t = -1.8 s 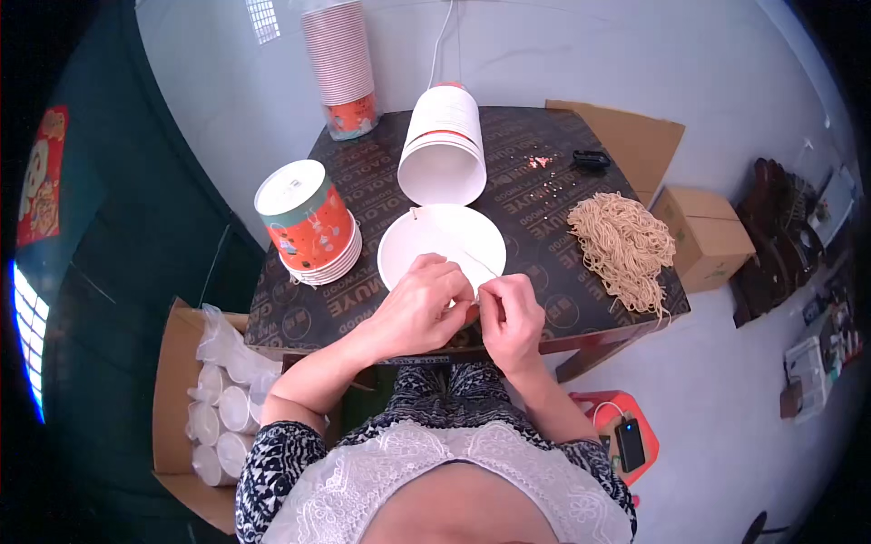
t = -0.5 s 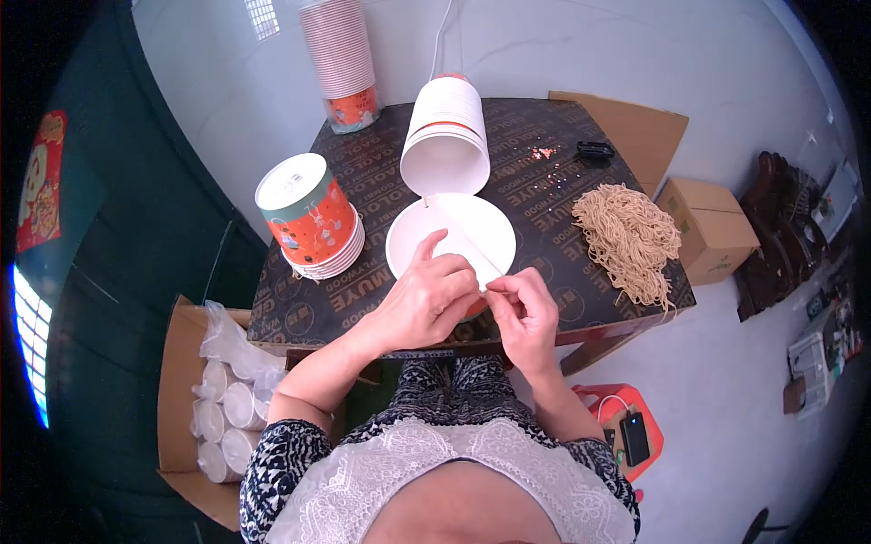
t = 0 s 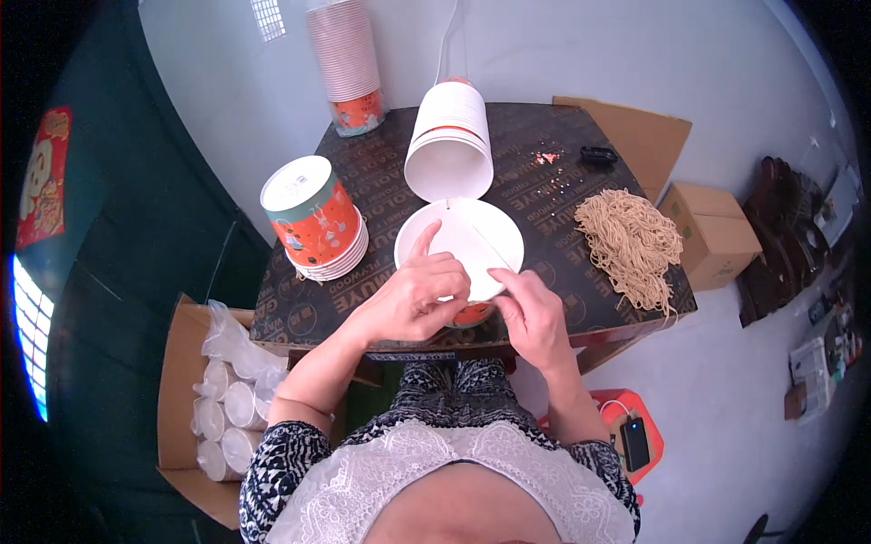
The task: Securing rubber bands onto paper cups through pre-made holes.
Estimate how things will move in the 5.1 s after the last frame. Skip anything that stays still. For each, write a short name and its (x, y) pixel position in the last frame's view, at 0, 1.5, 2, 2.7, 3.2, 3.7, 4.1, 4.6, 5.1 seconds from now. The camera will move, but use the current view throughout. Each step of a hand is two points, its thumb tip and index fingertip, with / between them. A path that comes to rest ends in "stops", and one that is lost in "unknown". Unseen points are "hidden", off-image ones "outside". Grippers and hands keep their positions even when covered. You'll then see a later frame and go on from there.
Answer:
orange and white paper cup: (460, 256) (271, 167) (303, 199) stops
left hand: (455, 301)/(450, 304) (287, 226)/(268, 137) (356, 234)/(338, 181) (426, 233)/(425, 218) (422, 226)/(422, 218) (423, 220)/(419, 218) (431, 149)/(434, 139) (426, 151)/(435, 140) (411, 154)/(430, 131)
right hand: (501, 295)/(499, 285) (503, 296)/(493, 292) (498, 300)/(491, 298) (471, 306)/(466, 309) (478, 299)/(472, 303) (481, 300)/(474, 302) (480, 303)/(472, 306) (476, 310)/(469, 310) (436, 340)/(428, 295)

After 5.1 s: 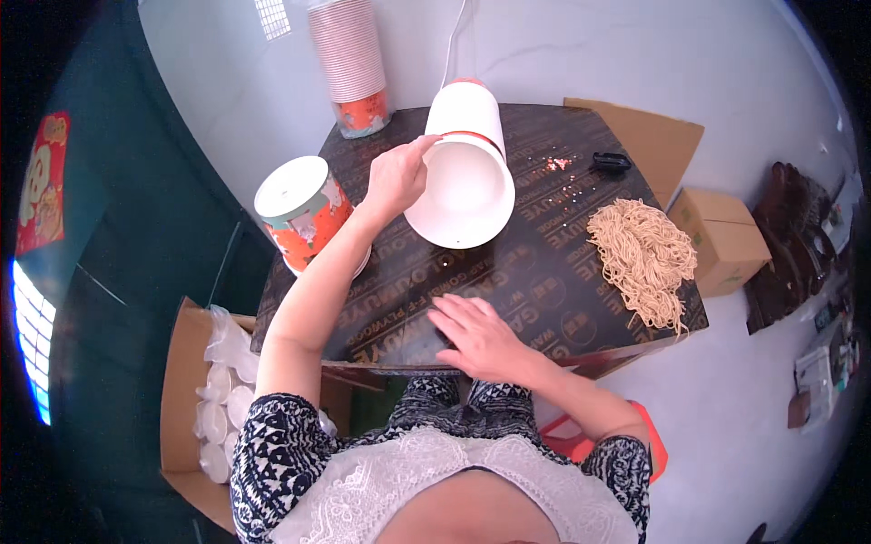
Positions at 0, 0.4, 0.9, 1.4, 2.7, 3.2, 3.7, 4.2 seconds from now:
orange and white paper cup: (459, 192) (450, 192) (452, 236) (479, 281) (479, 284) stops
left hand: (418, 162)/(439, 137) (399, 161)/(410, 141) (397, 207)/(413, 194) (439, 236)/(455, 232) (487, 232)/(491, 225) (486, 233)/(487, 230) (474, 229)/(487, 226) (469, 237)/(473, 238)
right hand: (442, 357)/(435, 311) (452, 300)/(455, 257) (531, 203)/(543, 192) (513, 218)/(503, 226) (501, 226)/(491, 228) stops

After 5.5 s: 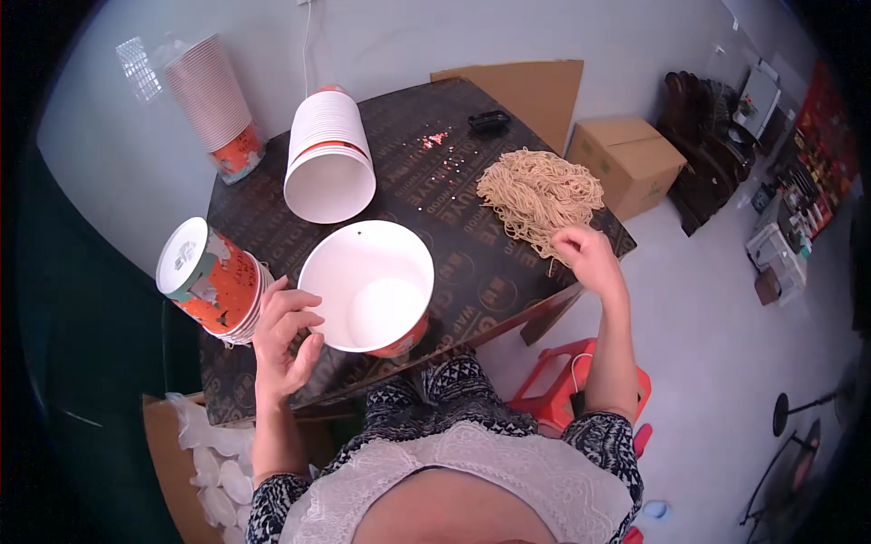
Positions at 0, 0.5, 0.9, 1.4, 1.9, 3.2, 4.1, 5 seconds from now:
orange and white paper cup: (370, 291) (358, 285) (355, 268) (355, 268) (355, 268) (355, 268) (355, 268) (363, 265)
tan elastic cord: hidden (557, 261) (523, 279) (486, 305) (420, 314) (385, 362) (393, 316) (400, 304)
left hand: (323, 336)/(317, 325) (320, 323)/(314, 316) (327, 304)/(320, 295) (398, 328)/(389, 344) (304, 324)/(322, 347) (377, 366)/(374, 368) (352, 351)/(347, 353) (389, 303)/(387, 303)
right hand: (558, 247)/(557, 243) (554, 267)/(555, 262) (456, 291)/(458, 288) (408, 335)/(413, 329) (510, 276)/(512, 270) (391, 365)/(395, 362) (397, 317)/(408, 327) (399, 307)/(410, 310)

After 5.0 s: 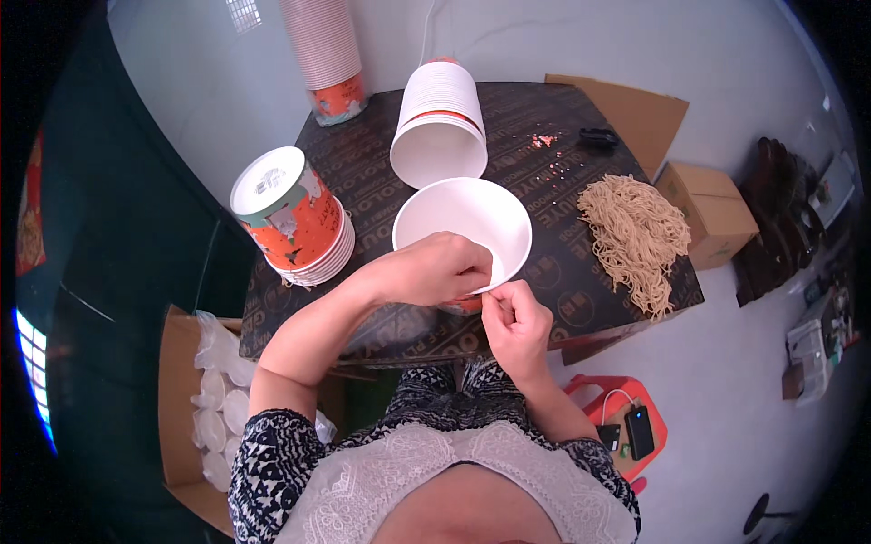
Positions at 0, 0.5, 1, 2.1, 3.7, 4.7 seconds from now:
tan elastic cord: (489, 292) (495, 286) (493, 291) (538, 327) (518, 268) (516, 267)
left hand: (479, 288)/(475, 288) (491, 286)/(499, 284) (491, 264)/(474, 275) (507, 280)/(505, 279) (504, 287)/(503, 276) (504, 275)/(501, 266)
right hand: (486, 294)/(496, 301) (494, 293)/(500, 299) (500, 298)/(501, 301) (532, 273)/(522, 279) (526, 278)/(524, 265) (518, 276)/(518, 266)

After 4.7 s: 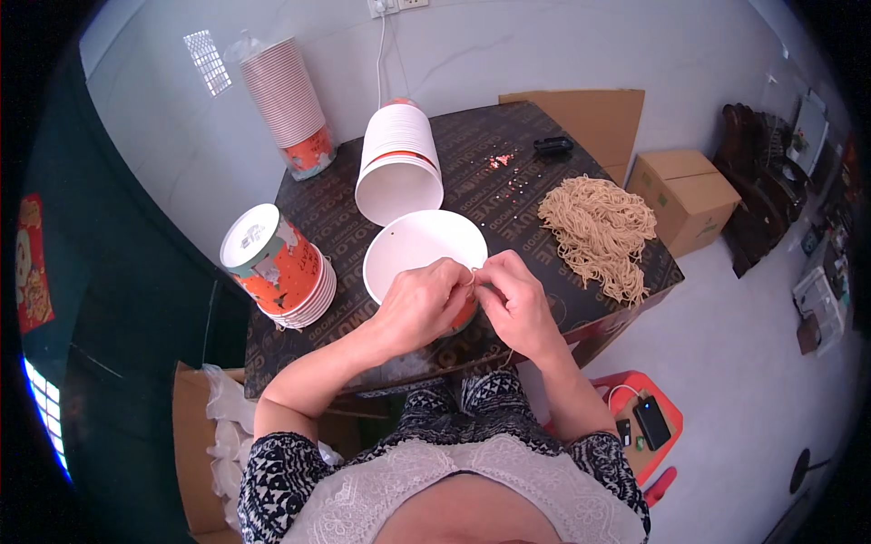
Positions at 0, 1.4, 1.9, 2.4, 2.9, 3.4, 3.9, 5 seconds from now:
orange and white paper cup: (426, 269) (430, 266) (429, 267) (428, 268) (428, 267) (425, 265) (413, 274) (413, 285)
tan elastic cord: (475, 280) (476, 299) (480, 304) (478, 302) (473, 317) (512, 297) (538, 258) (467, 303)
left hand: (465, 289)/(460, 282) (459, 291)/(463, 281) (470, 297)/(462, 293) (459, 293)/(455, 289) (449, 283)/(448, 286) (361, 282)/(392, 276) (456, 311)/(461, 269) (446, 390)/(446, 389)
right hand: (479, 288)/(477, 279) (480, 286)/(473, 294) (484, 287)/(471, 296) (482, 296)/(477, 289) (494, 326)/(489, 325) (544, 293)/(535, 272) (566, 319)/(557, 284) (447, 393)/(436, 356)

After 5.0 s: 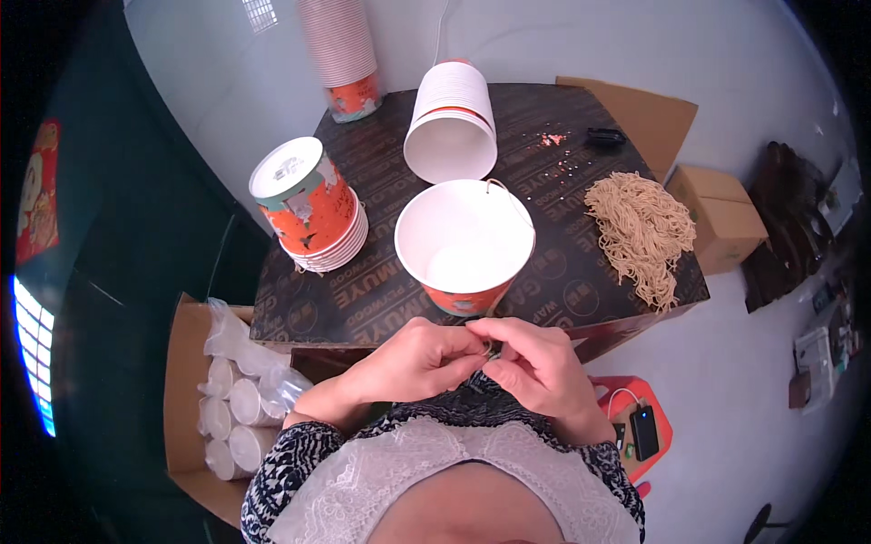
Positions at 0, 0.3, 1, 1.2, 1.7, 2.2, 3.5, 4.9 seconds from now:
tan elastic cord: (519, 275) (514, 285) (527, 280) (530, 273) (527, 273) (524, 273) (517, 253) (488, 222)
left hand: (478, 363)/(478, 362) (454, 348)/(454, 348) (441, 291)/(442, 282) (451, 292)/(449, 286) (447, 290)/(444, 269) (445, 293)/(442, 274) (492, 280)/(486, 284) (503, 277)/(504, 275)
right hand: (482, 366)/(478, 325) (482, 348)/(484, 337) (506, 312)/(511, 313) (510, 314)/(515, 314) (507, 305)/(513, 307) (504, 302)/(509, 304) (500, 295)/(505, 292) (532, 259)/(531, 244)

